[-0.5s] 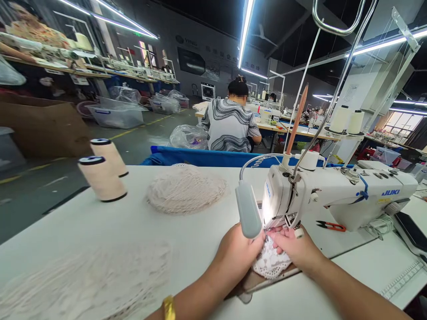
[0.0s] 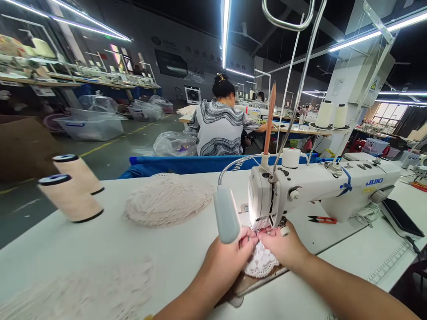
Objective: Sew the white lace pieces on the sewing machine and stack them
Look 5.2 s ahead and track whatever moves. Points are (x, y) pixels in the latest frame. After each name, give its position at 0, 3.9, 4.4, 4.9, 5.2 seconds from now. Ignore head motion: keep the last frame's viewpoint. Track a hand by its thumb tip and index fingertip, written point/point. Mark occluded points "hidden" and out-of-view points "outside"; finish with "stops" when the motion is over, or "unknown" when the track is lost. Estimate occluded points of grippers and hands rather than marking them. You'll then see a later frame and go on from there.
white lace piece: (261, 259) hidden hidden (274, 235) (263, 244)

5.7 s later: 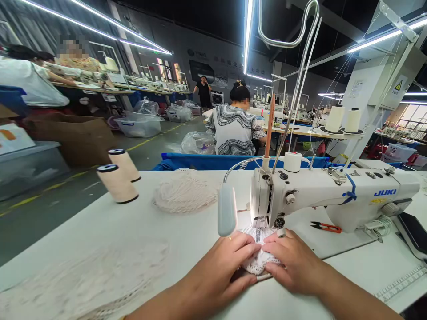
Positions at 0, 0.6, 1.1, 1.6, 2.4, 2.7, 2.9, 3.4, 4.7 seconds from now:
white lace piece: (259, 252) (260, 270) (262, 273) (264, 273) (261, 260) (263, 242) (262, 245) (260, 255) (257, 237)
left hand: (252, 275)/(260, 260) (251, 278)/(258, 264) (250, 280)/(261, 261) (250, 277)/(262, 261) (248, 268)/(260, 266) (260, 286)/(255, 269) (261, 265)/(249, 267) (250, 274)/(259, 287) (248, 253)/(258, 258)
right hand: (266, 268)/(263, 260) (258, 280)/(260, 261) (261, 277)/(266, 268) (262, 272)/(265, 264) (257, 304)/(264, 272) (269, 249)/(269, 257) (269, 244)/(270, 255) (264, 283)/(269, 283) (267, 260)/(264, 259)

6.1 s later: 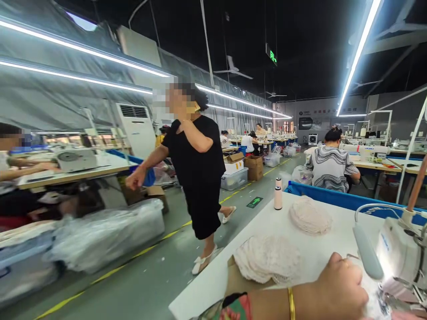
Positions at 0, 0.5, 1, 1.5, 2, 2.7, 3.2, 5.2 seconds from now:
white lace piece: (371, 300) outside outside outside (386, 315) (379, 292) (376, 283) outside
left hand: outside/(356, 303) (368, 312)/outside outside (370, 304)/(383, 317) (379, 319)/outside (368, 310)/outside (369, 296)/(383, 307) (366, 302)/(383, 311)

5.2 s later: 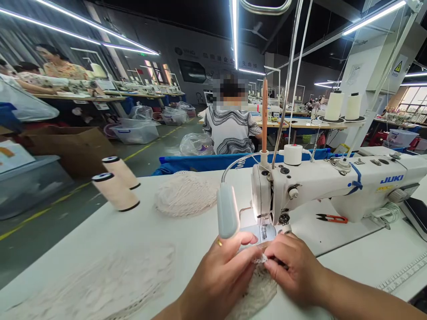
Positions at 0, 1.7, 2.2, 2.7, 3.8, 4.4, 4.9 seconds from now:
white lace piece: (259, 283) (264, 288) hidden hidden (273, 267) (275, 262) (274, 260)
left hand: (246, 258)/(260, 253) (250, 255)/(263, 262) (274, 283)/(275, 287) (262, 274)/(256, 278) (257, 253)/(263, 259) (256, 250)/(264, 251) (255, 250)/(264, 253)

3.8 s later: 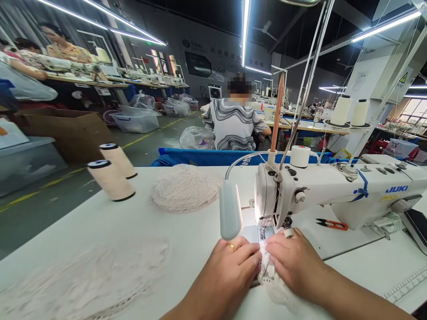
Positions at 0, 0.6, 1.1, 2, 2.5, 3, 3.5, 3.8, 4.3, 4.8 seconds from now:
white lace piece: (270, 271) (272, 266) (271, 264) (266, 238) (269, 246) (269, 241) (270, 242) (269, 243) (272, 245) (256, 242)
left hand: (255, 255)/(261, 262) (254, 252)/(262, 254) (253, 252)/(261, 256) (258, 244)/(258, 256) (257, 261)/(262, 273) (252, 259)/(263, 264) (256, 252)/(259, 261) (253, 245)/(258, 258) (249, 230)/(254, 229) (249, 272)/(253, 279)
right hand: (272, 254)/(269, 260) (277, 247)/(270, 252) (272, 250)/(268, 248) (272, 241)/(269, 249) (266, 283)/(277, 273) (270, 266)/(274, 265) (271, 260)/(274, 263) (270, 258)/(268, 253) (271, 256)/(265, 246) (272, 262)/(261, 264)

